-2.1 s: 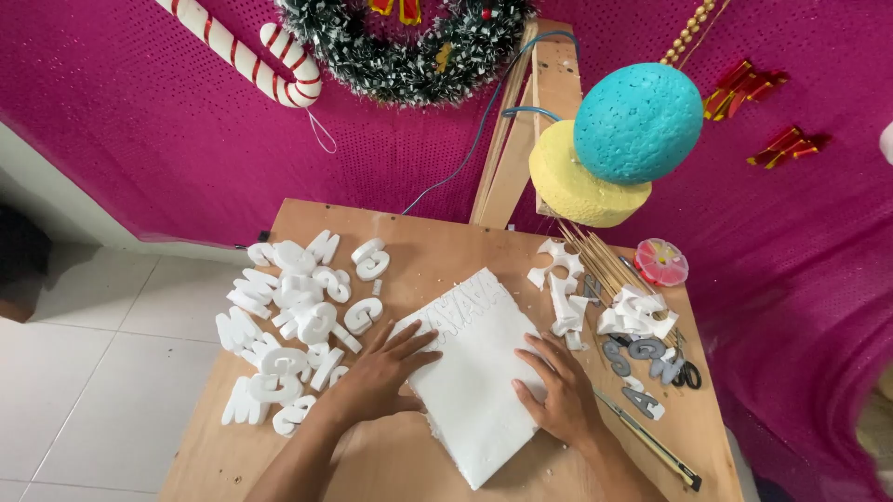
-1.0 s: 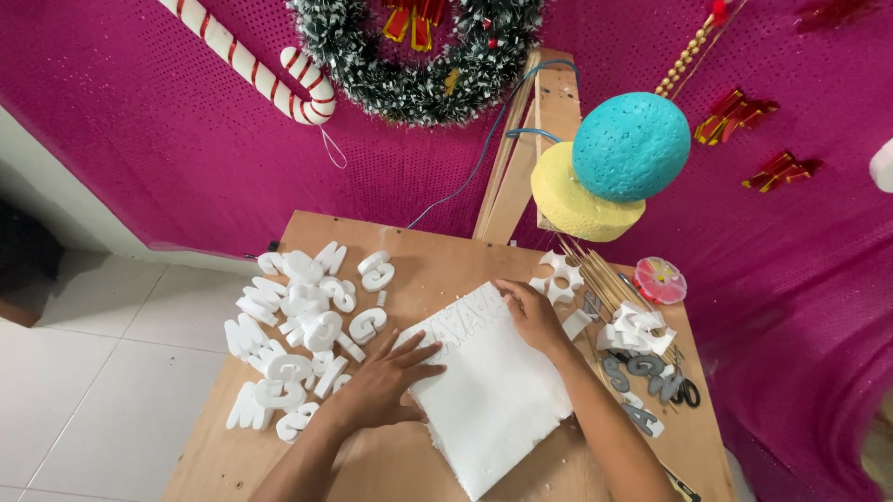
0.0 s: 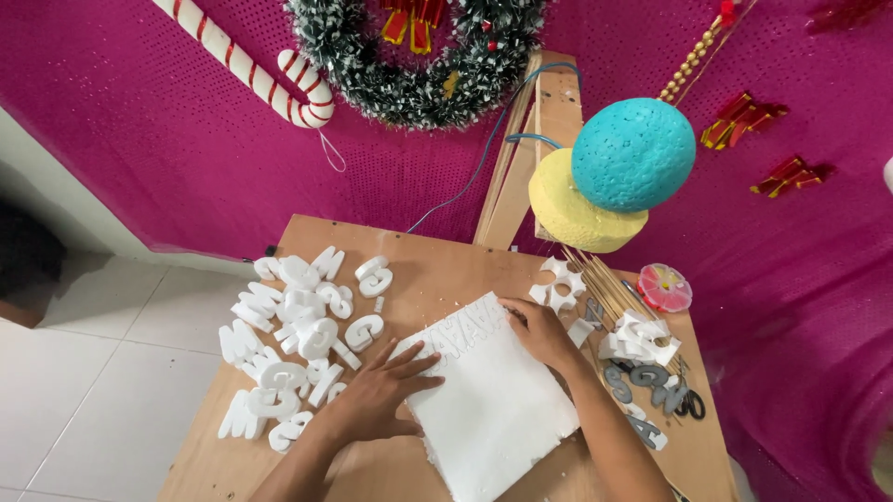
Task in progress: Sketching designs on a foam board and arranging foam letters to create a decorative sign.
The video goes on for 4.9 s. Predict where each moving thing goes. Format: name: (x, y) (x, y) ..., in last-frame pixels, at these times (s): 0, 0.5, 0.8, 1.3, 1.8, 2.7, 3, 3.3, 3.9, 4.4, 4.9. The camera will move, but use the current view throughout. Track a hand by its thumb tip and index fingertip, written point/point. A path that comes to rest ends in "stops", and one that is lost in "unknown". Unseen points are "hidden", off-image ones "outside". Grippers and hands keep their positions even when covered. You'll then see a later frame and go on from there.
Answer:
white foam board with sketched letters: (488, 397) (490, 399) (492, 402) (492, 404) (493, 405) (493, 408) stops
left hand: (420, 435)/(442, 380) (420, 438)/(442, 382) (420, 437)/(442, 383) (435, 434)/(442, 384) (434, 421)/(440, 387) (432, 426)/(441, 391) (432, 426)/(442, 392) (432, 426)/(441, 393) stops
right hand: (510, 315)/(498, 298) (511, 318)/(500, 301) (511, 318)/(501, 302) (512, 320)/(502, 304) (512, 322)/(503, 307) (512, 325)/(503, 311) (513, 327)/(504, 313) (514, 328)/(504, 314) stops

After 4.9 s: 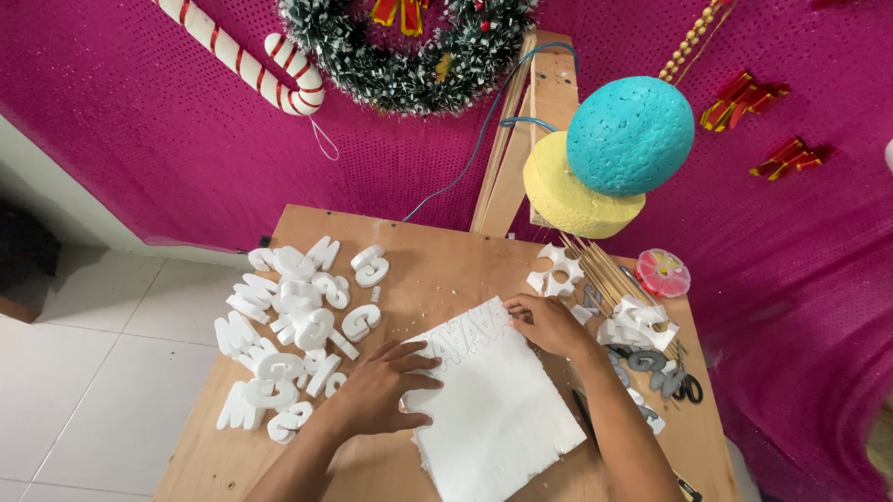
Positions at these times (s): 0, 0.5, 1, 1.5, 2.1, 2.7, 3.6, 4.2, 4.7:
white foam board with sketched letters: (494, 402) (494, 403) (495, 404) (495, 405) (495, 407) (496, 410) (484, 414) (476, 430) (483, 438)
left hand: (429, 421)/(437, 388) (429, 423)/(438, 389) (429, 425)/(438, 391) (428, 426)/(438, 393) (428, 429)/(438, 396) (429, 434)/(440, 399) (431, 444)/(442, 406) (433, 468)/(448, 424) (426, 469)/(445, 421)
right hand: (512, 322)/(504, 309) (512, 324)/(505, 310) (513, 326)/(505, 312) (512, 328)/(506, 314) (513, 329)/(507, 316) (515, 333)/(509, 319) (521, 339)/(512, 324) (518, 355)/(507, 323) (512, 366)/(510, 328)

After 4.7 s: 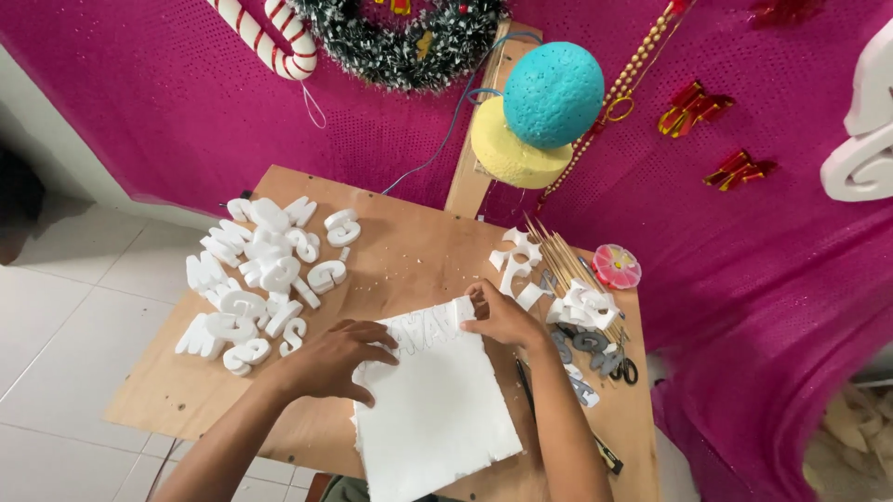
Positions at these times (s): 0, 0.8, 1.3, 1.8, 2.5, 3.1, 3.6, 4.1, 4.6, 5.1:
white foam board with sketched letters: (433, 400) (415, 392) (420, 387) stops
small white foam letter piece: (463, 311) (466, 297) (464, 289) (456, 264) (455, 261) (457, 269) stops
left hand: (369, 405)/(393, 366) (357, 399)/(362, 375) (404, 287)/(409, 281) (429, 248)/(440, 248) (442, 250)/(452, 241) (452, 248)/(454, 243) (449, 251)/(458, 247) (447, 259)/(454, 249) stops
right hand: (464, 328)/(468, 295) (469, 300)/(467, 277) (471, 306)/(466, 271) (472, 284)/(458, 256) (457, 283)/(458, 260) (459, 287)/(459, 262) (465, 277)/(456, 256) stops

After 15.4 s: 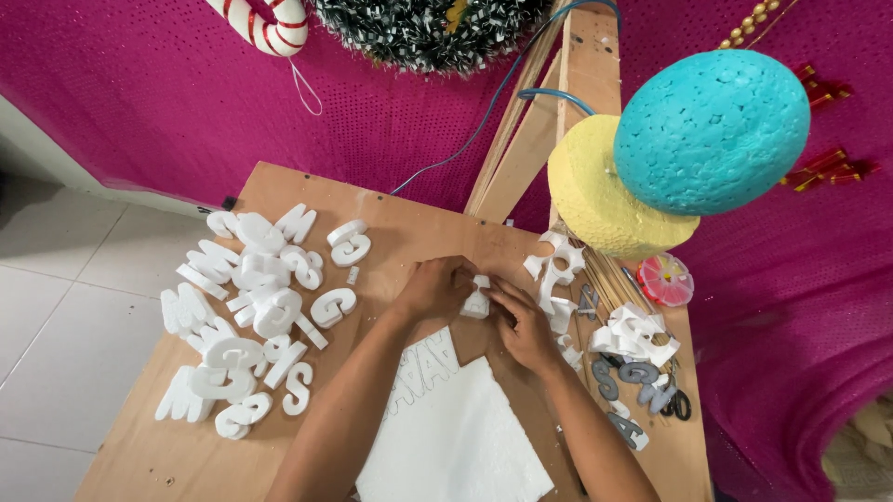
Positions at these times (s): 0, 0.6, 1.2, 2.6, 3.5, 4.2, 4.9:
small white foam letter piece: (476, 300) (476, 297) (475, 297) (471, 264) (464, 283) (464, 293) (467, 291)
left hand: (467, 288)/(474, 276) (467, 286)/(474, 274) (468, 284)/(474, 272) (464, 265)/(462, 245) (458, 299)/(469, 269) (456, 310)/(469, 281) (461, 311)/(468, 278)

